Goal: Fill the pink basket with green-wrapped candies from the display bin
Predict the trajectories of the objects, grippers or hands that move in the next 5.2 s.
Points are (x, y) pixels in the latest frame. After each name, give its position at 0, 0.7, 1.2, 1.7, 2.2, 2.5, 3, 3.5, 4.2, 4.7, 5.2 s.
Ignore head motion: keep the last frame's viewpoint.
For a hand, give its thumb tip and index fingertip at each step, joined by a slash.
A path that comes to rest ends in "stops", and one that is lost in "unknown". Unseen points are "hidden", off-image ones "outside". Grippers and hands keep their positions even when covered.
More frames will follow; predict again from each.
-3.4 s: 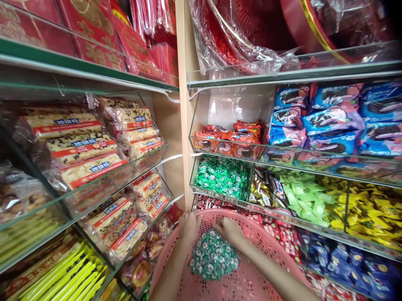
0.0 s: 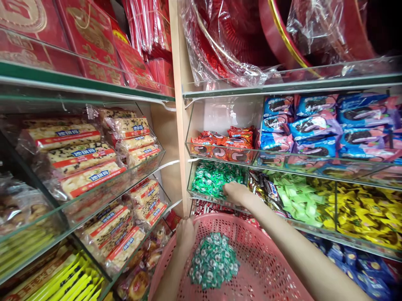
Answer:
pink perforated plastic basket: (228, 268) (227, 268) (227, 271) (229, 276) (231, 277) (230, 277) (230, 276) (227, 271) (227, 270) (228, 269) (230, 276)
green-wrapped candy: hidden hidden hidden (204, 222) (208, 252) (208, 258) hidden hidden hidden hidden hidden
green-wrapped candy: hidden hidden hidden hidden hidden hidden hidden hidden hidden (217, 196) (213, 231)
right hand: (233, 199)/(226, 197) (233, 202)/(226, 197) (231, 196)/(226, 196) (206, 224)/(206, 226) (211, 254)/(211, 258) (208, 256)/(208, 261) (214, 252)/(212, 254) (212, 213)/(213, 220) (228, 187)/(225, 188) (218, 190)/(219, 196) (211, 230)/(215, 234)

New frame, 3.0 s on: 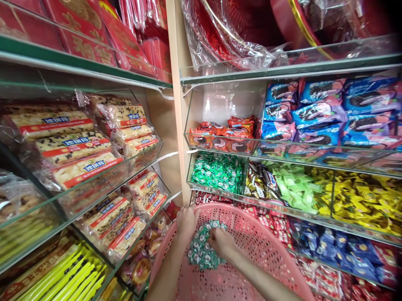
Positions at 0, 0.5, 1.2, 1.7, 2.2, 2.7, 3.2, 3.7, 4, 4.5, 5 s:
green-wrapped candy: hidden hidden hidden (216, 187) (212, 220) (209, 233) (210, 230) hidden hidden hidden hidden
right hand: (213, 239)/(211, 241) (211, 203)/(212, 209) (227, 177)/(224, 179) (218, 181)/(219, 187) (211, 219)/(214, 223) (210, 233)/(212, 237) (212, 232)/(213, 233) (210, 218)/(211, 220) (217, 183)/(216, 185) (222, 183)/(218, 180) (219, 178)/(218, 178)

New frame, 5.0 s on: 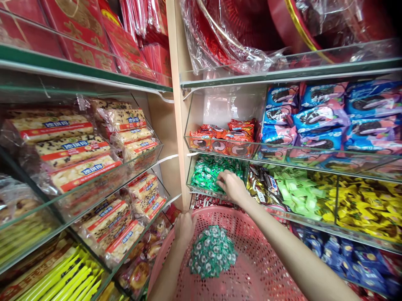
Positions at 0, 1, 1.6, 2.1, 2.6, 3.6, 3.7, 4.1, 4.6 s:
right hand: (219, 181)/(218, 182) (214, 226)/(213, 227) (218, 187)/(217, 189) (225, 192)/(225, 185) (221, 181)/(223, 183) (223, 230)/(224, 230) unknown

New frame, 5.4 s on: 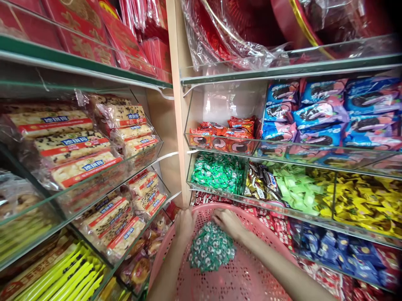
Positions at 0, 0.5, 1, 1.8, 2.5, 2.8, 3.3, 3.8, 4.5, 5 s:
right hand: (214, 217)/(214, 222) (212, 221)/(215, 224) (221, 185)/(221, 189) (225, 175)/(225, 178) (211, 231)/(213, 234) (211, 234)/(215, 238) (211, 241)/(215, 243) (210, 239)/(214, 241) (208, 172)/(207, 164) (202, 180)/(202, 175)

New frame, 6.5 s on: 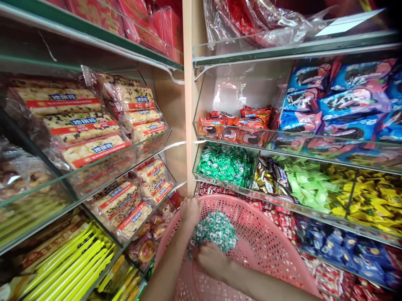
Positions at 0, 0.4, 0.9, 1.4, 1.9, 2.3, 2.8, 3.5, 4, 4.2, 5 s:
pink perforated plastic basket: (232, 253) (232, 254) (232, 251) (229, 247) (228, 243) (231, 249) (231, 251) (231, 251) (229, 247) stops
right hand: (199, 258)/(200, 258) (200, 231)/(200, 229) (196, 243)/(195, 244) (205, 202)/(208, 202) (231, 162)/(229, 162) (230, 168)/(230, 170) (218, 218)/(219, 219) (220, 225)/(221, 227) (218, 187)/(221, 194) (225, 168)/(224, 168) (226, 163)/(225, 167)

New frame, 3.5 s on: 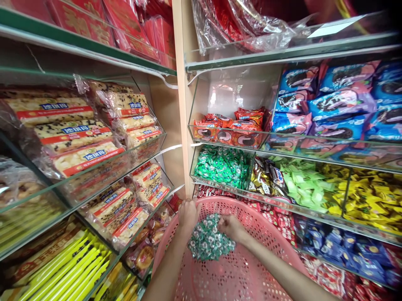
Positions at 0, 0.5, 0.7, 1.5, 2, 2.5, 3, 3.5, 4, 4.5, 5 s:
green-wrapped candy: hidden hidden hidden (220, 167) (214, 173) (212, 184) (208, 209) (211, 219) (207, 224) hidden hidden
right hand: (219, 228)/(220, 230) (215, 190)/(218, 197) (222, 171)/(221, 170) (223, 166)/(222, 169) (217, 171)/(220, 175) (218, 184)/(218, 188) (212, 207)/(217, 213) (212, 219)/(218, 225) (208, 225)/(212, 230) (211, 223)/(217, 229) (210, 179)/(212, 184)

